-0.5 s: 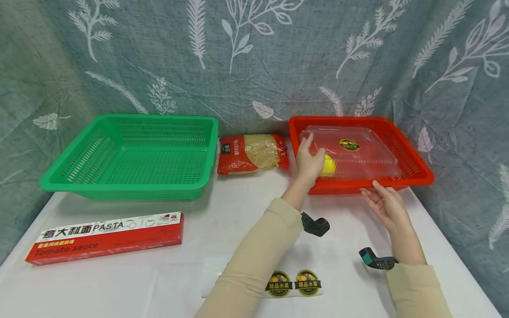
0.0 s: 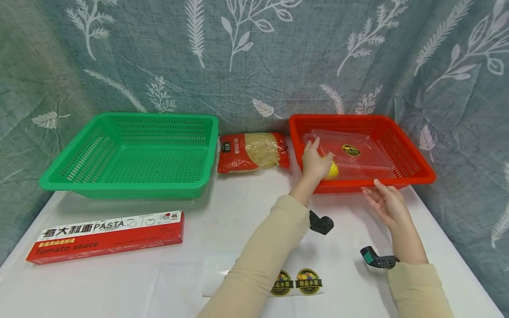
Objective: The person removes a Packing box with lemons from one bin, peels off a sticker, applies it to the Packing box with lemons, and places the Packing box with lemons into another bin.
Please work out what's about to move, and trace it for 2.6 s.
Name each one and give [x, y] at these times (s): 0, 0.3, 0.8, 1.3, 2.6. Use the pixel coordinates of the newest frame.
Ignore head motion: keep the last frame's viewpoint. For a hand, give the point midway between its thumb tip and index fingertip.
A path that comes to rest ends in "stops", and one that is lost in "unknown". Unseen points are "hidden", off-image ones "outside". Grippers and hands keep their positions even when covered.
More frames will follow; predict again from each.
clear plastic box with lemon and sticker: [350, 156] [353, 158] [354, 163] [353, 168] [353, 168]
left hand: [312, 145] [313, 152] [313, 158] [315, 160] [310, 157]
right hand: [363, 178] [362, 178] [362, 186] [364, 189] [355, 193]

